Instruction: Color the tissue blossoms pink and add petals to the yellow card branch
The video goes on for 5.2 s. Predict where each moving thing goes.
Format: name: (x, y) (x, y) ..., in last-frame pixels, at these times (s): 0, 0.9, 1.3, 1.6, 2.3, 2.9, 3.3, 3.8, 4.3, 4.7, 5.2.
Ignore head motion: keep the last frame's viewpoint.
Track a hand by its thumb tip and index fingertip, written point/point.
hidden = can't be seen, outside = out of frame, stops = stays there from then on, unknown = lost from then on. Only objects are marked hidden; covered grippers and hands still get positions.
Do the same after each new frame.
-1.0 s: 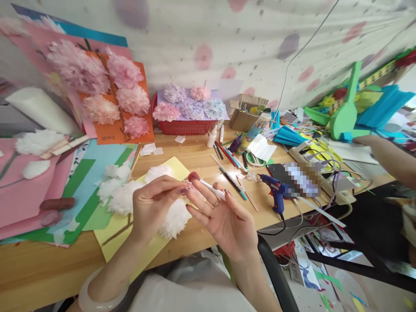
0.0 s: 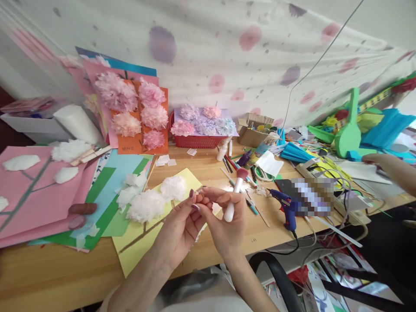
white makeup brush with pink bristles: (235, 194) (218, 183) (243, 199) (334, 247) (253, 194) (223, 189) (212, 188) (205, 203) (207, 242) (222, 241) (239, 224)
yellow card with branch and tissue blossoms: (159, 221) (159, 221) (159, 221) (159, 221) (173, 208) (166, 215) (163, 214) (158, 213) (154, 214) (159, 217) (166, 213)
left hand: (198, 193)/(199, 197) (200, 193)/(205, 180) (192, 171)/(191, 173) (256, 232)/(258, 229) (197, 228)/(210, 204) (206, 235)/(200, 209) (199, 231)/(202, 210) (201, 231)/(199, 213) (196, 235)/(192, 209) (192, 231)/(191, 212) (192, 229)/(191, 214)
right hand: (199, 204)/(218, 205) (215, 182)/(223, 189) (249, 192)/(237, 203) (379, 254)/(313, 233) (241, 184)/(248, 197) (215, 196)/(222, 199) (204, 196)/(211, 200) (196, 204)/(207, 211) (198, 228)/(202, 237) (216, 219)/(224, 236) (225, 211)/(231, 230)

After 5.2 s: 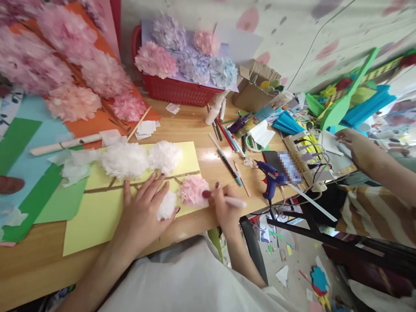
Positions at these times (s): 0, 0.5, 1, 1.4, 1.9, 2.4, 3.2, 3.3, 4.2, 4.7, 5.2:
white makeup brush with pink bristles: (225, 199) (225, 190) (217, 198) (219, 194) (230, 190) (215, 187) (208, 200) (211, 190) (207, 207) (205, 229) (197, 235)
yellow card with branch and tissue blossoms: (135, 192) (138, 191) (137, 191) (131, 190) (136, 189) (137, 185) (134, 184) (133, 184) (137, 186) (140, 186) (146, 183)
left hand: (172, 205)/(171, 188) (171, 206)/(172, 187) (170, 205)/(173, 198) (169, 205)/(174, 200) (180, 211)/(181, 202) (172, 207)/(178, 198) (168, 206)/(175, 198) (169, 206)/(175, 198) (168, 205)/(175, 196) (172, 205)/(173, 193) (172, 204)/(174, 191)
right hand: (212, 186)/(215, 205) (210, 181)/(214, 197) (208, 181)/(212, 198) (207, 180)/(211, 197) (236, 174)/(223, 193) (208, 176)/(205, 199) (206, 178)/(200, 201) (209, 177)/(201, 199) (205, 189)/(200, 210) (207, 212)/(201, 229) (200, 219)/(197, 233)

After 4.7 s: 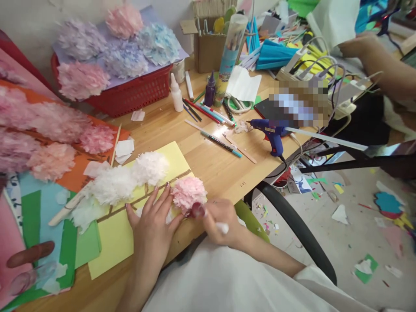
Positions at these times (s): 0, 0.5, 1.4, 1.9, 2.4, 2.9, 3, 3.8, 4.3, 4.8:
white makeup brush with pink bristles: (211, 219) (206, 227) (213, 215) (202, 211) (197, 212) (227, 179) (222, 174) (214, 189) (207, 192) (206, 194)
left hand: (178, 207)/(176, 195) (177, 206)/(176, 193) (174, 206)/(174, 187) (178, 203)/(176, 187) (176, 202)/(177, 187) (172, 207)/(174, 193) (170, 208)/(174, 194) (171, 208)/(172, 200) stops
right hand: (205, 204)/(209, 220) (202, 212)/(207, 224) (210, 211)/(210, 212) (202, 203)/(202, 209) (201, 201)/(200, 208) (225, 180)/(224, 178) (222, 179)/(220, 178) (211, 193)/(215, 188) (211, 194)/(222, 199) (212, 198)/(217, 200)

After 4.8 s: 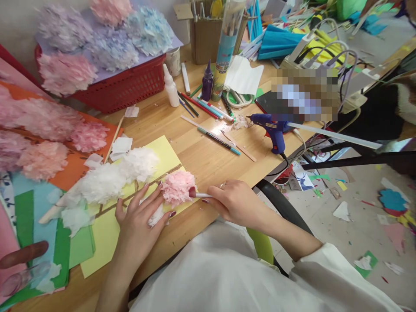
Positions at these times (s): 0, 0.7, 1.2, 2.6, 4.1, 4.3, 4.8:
white makeup brush with pink bristles: (202, 195) (201, 196) (216, 195) (199, 176) (192, 170) (193, 176) (190, 174)
left hand: (166, 209)/(167, 199) (166, 209)/(167, 200) (165, 209)/(167, 198) (167, 212)/(170, 201) (168, 212)/(166, 193) (167, 213)/(166, 195) (171, 207)/(166, 189)
right hand: (208, 199)/(214, 201) (202, 199)/(206, 198) (212, 197)/(222, 197) (193, 168)/(203, 163) (183, 169)/(192, 166) (185, 176)/(196, 171) (179, 171)/(199, 177)

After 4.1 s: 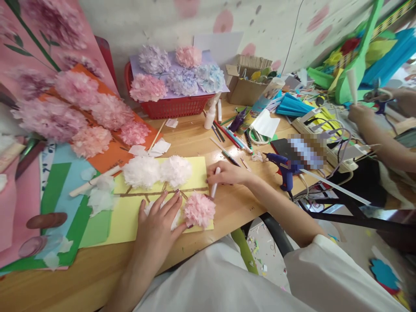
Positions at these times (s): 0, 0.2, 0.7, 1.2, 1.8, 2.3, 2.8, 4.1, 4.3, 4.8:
white makeup brush with pink bristles: (214, 184) (216, 189) (223, 186) (232, 182) (235, 184) (208, 188) (197, 169) (208, 187) (218, 187) (222, 163)
yellow card with branch and tissue blossoms: (158, 198) (158, 198) (152, 201) (154, 204) (156, 201) (160, 191) (161, 193) (170, 195) stops
left hand: (182, 217)/(183, 199) (180, 218)/(183, 200) (186, 213)/(185, 195) (188, 211)/(182, 189) (179, 215)/(161, 191) (177, 214)/(165, 191) (165, 216)/(171, 196) (173, 211)/(173, 196) (172, 212)/(172, 197) (171, 216)/(171, 199)
right hand: (207, 181)/(215, 180) (209, 187)/(219, 185) (216, 181)/(228, 191) (216, 178)/(230, 188) (223, 184)/(236, 196) (214, 190)/(221, 201) (188, 166)/(202, 173) (199, 188)/(215, 193) (211, 186)/(221, 190) (215, 153)/(227, 162)

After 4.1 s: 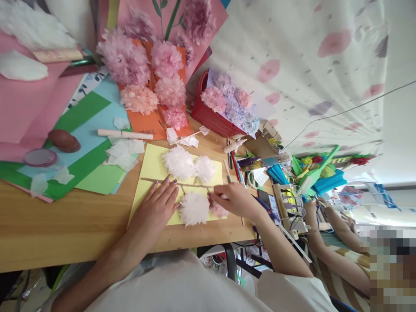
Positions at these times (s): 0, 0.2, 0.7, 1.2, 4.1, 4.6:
white makeup brush with pink bristles: (219, 197) (232, 201) (230, 184) (242, 211) (241, 212) (241, 206)
yellow card with branch and tissue blossoms: (179, 185) (180, 185) (189, 189) (193, 190) (231, 196) (198, 187)
left hand: (176, 201)/(179, 188) (175, 201)/(178, 188) (176, 204)/(178, 189) (172, 204)/(177, 188) (196, 215)/(203, 204) (166, 213)/(184, 196)
right hand: (212, 194)/(222, 205) (229, 198)/(231, 204) (229, 173)/(234, 186) (240, 208)/(233, 209) (240, 209)/(233, 220) (243, 203)/(233, 212)

